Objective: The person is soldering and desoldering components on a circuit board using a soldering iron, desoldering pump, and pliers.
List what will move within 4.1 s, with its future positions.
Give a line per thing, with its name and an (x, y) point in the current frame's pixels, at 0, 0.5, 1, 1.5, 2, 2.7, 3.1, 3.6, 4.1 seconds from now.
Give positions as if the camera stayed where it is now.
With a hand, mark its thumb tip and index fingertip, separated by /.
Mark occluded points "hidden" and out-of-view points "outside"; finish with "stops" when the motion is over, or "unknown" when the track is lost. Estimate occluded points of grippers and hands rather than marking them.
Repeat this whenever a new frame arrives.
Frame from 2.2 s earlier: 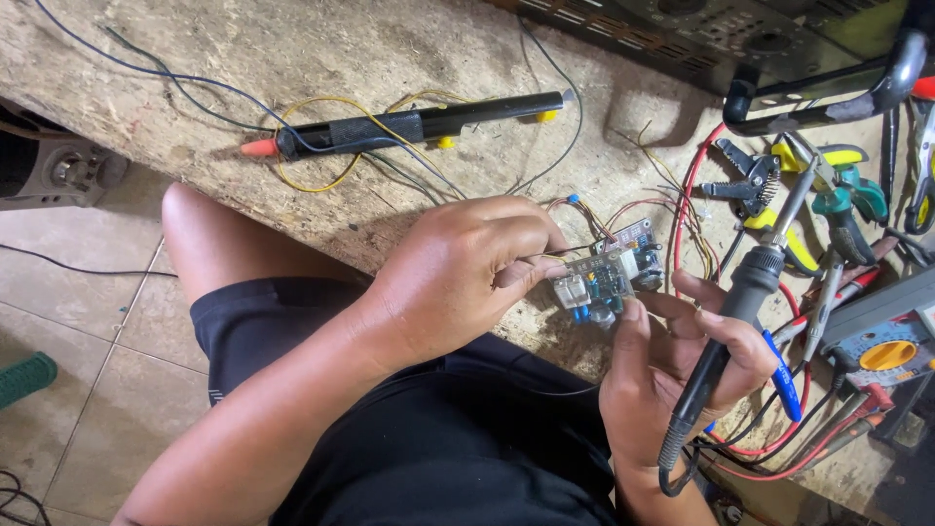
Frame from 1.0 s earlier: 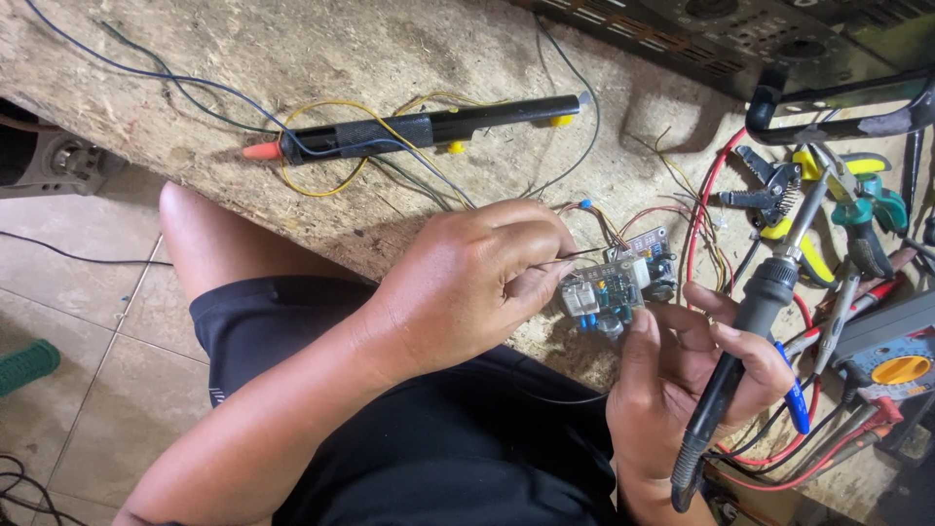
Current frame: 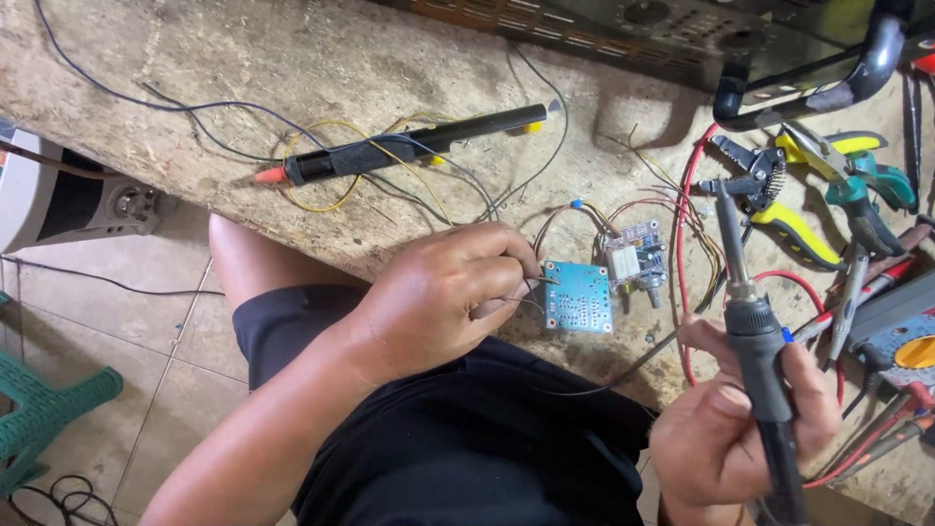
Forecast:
grey and black soldering iron: (758, 351) (741, 390) (713, 381) (710, 379) (753, 374) (693, 318) (693, 316) (719, 323) (679, 332)
teal circuit board: (577, 297) (577, 297) (577, 297) (577, 297) (577, 297) (566, 299) (566, 299) (575, 306) (557, 307)
thin silver solder wire: (526, 302) (515, 302) (505, 310) (506, 312) (510, 309) (504, 262) (502, 258) (481, 289) hidden
left hand: (525, 292)/(517, 296) (527, 287)/(504, 300) (518, 291)/(499, 303) (514, 294)/(500, 304) (519, 297)/(496, 310) (531, 271)/(493, 293) (532, 270)/(464, 289) (523, 292)/(452, 303) (527, 292)/(469, 307)
right hand: (740, 398)/(802, 361) (759, 403)/(773, 372) (719, 392)/(734, 367) (718, 389)/(733, 362) (793, 380)/(677, 338) (608, 322)/(681, 330) (612, 322)/(681, 324) (634, 326)/(699, 350) (581, 358)/(660, 361)

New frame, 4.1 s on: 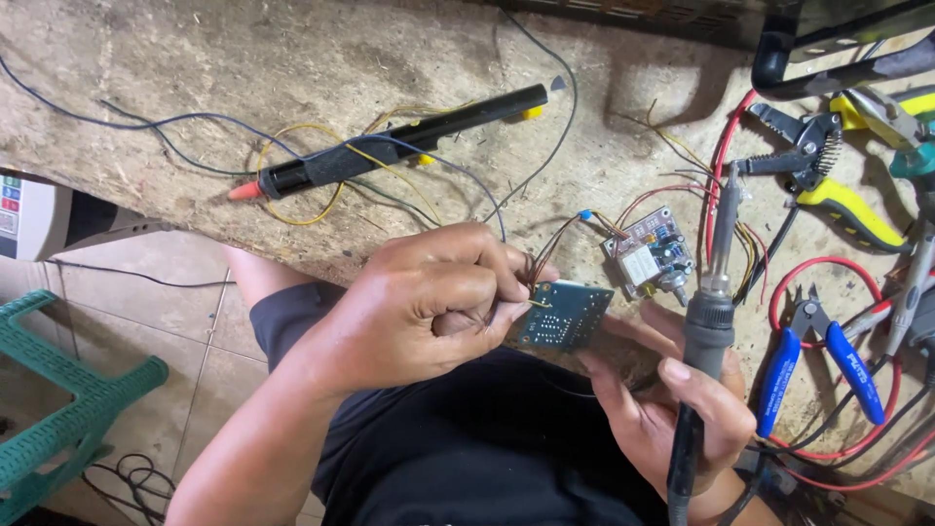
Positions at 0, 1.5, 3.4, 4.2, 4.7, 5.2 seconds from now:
grey and black soldering iron: (704, 343) (720, 329) hidden hidden hidden (672, 250)
teal circuit board: (562, 316) (588, 303) hidden hidden hidden (583, 286)
bunch of thin blue, yellow and black wires: (397, 146) (376, 148) hidden hidden hidden (364, 183)
left hand: (524, 308)/(459, 329) (540, 271)/(458, 304) unknown
right hand: (593, 367)/(680, 381) (612, 352)/(696, 357) unknown

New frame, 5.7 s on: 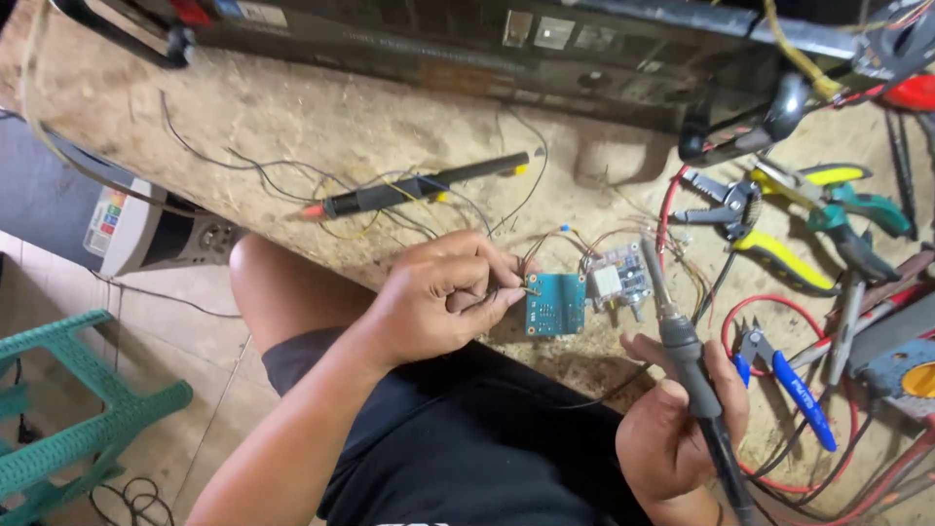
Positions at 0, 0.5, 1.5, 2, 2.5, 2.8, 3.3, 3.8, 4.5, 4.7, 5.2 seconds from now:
grey and black soldering iron: (692, 373) (682, 399) (672, 398) (672, 398) (694, 394) (721, 381) (689, 366) (686, 363) (686, 362) (685, 362) (702, 373)
thin silver solder wire: hidden (508, 294) (504, 290) (505, 290) (504, 279) (494, 279) (490, 282) stops
right hand: (674, 389)/(717, 348) (678, 407)/(694, 384) (668, 408)/(685, 383) (669, 407)/(685, 385) (694, 403)/(706, 375) (726, 385)/(738, 365) (688, 370)/(700, 346) (680, 365)/(693, 345) (679, 365)/(693, 342) (677, 364)/(690, 341) (718, 393)/(728, 353)

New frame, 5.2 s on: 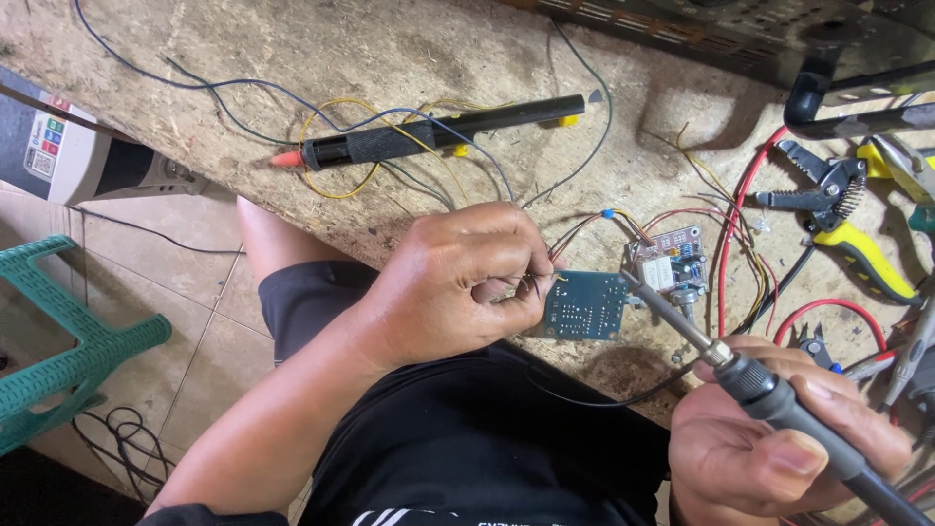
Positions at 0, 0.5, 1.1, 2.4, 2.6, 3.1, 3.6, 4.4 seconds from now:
grey and black soldering iron: (789, 416) (703, 379) (739, 379) (778, 391) (768, 393) (717, 388) (691, 382) (754, 405)
teal circuit board: (587, 305) (587, 305) (592, 317) (614, 309) (612, 309) (606, 302) (591, 304) (591, 304)
thin silver solder wire: (519, 279) (516, 280) (517, 285) (537, 239) (541, 251) (526, 269) (507, 313) (477, 300)
bunch of thin blue, yellow and black wires: (419, 115) (415, 115) (412, 124) (393, 141) (401, 139) (405, 136) (415, 125) (421, 124)
left hand: (553, 273)/(476, 300) (544, 278)/(475, 302) (542, 285)/(477, 307) (569, 272)/(480, 277) (569, 274)/(486, 290) (563, 270)/(493, 297) (535, 278)/(548, 285) (475, 313)/(468, 314)
right hand: (820, 455)/(821, 391) (598, 389)/(669, 407) (633, 357)/(705, 417) (639, 356)/(743, 407) (632, 347)/(733, 416) (621, 343)/(671, 407) (596, 366)/(649, 403) (747, 460)/(801, 396)

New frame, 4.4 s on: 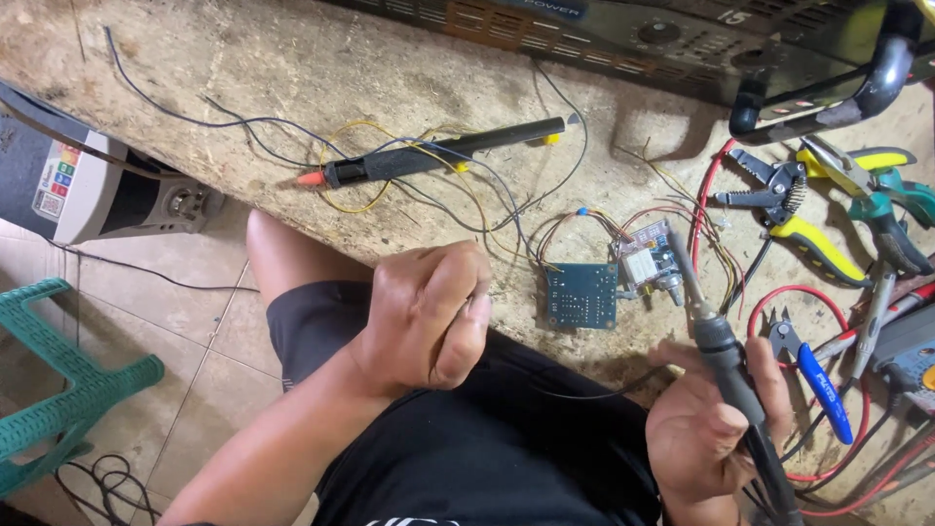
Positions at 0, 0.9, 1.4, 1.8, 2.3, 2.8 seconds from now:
grey and black soldering iron: (730, 377) (702, 368) stops
thin silver solder wire: (479, 285) (504, 280) (504, 278) (503, 282) (505, 282) (498, 267)
left hand: (478, 296)/(471, 298) (484, 282)/(482, 272) (485, 277)/(480, 276) (486, 281)/(482, 278) (488, 281)/(488, 278) (478, 272)/(482, 263)
right hand: (729, 426)/(770, 366) (721, 379)/(709, 350) stops

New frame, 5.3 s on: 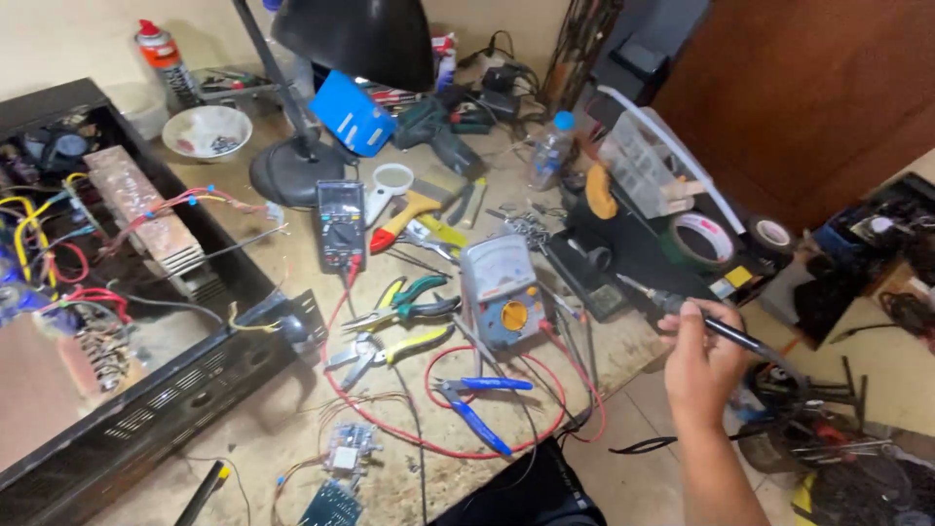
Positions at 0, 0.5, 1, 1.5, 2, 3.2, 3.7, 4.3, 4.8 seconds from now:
grey and black soldering iron: (701, 317) (638, 255) hidden hidden hidden hidden hidden hidden hidden
teal circuit board: (330, 506) (330, 506) (330, 506) (330, 506) (330, 506) (330, 506) (330, 506) (349, 472) (358, 464)
blue-handled flush cutters: (475, 400) (475, 400) (475, 400) (487, 393) outside outside (455, 400) (479, 402) (479, 402)
left hand: (270, 503)/(262, 514) outside outside outside outside outside outside outside (243, 521)/outside
right hand: (690, 306)/(689, 304) (643, 259)/(643, 253) (517, 407)/(531, 381) (506, 420)/(530, 411) outside outside (460, 441)/(471, 420) (364, 452)/(361, 447) (369, 437)/(365, 437)

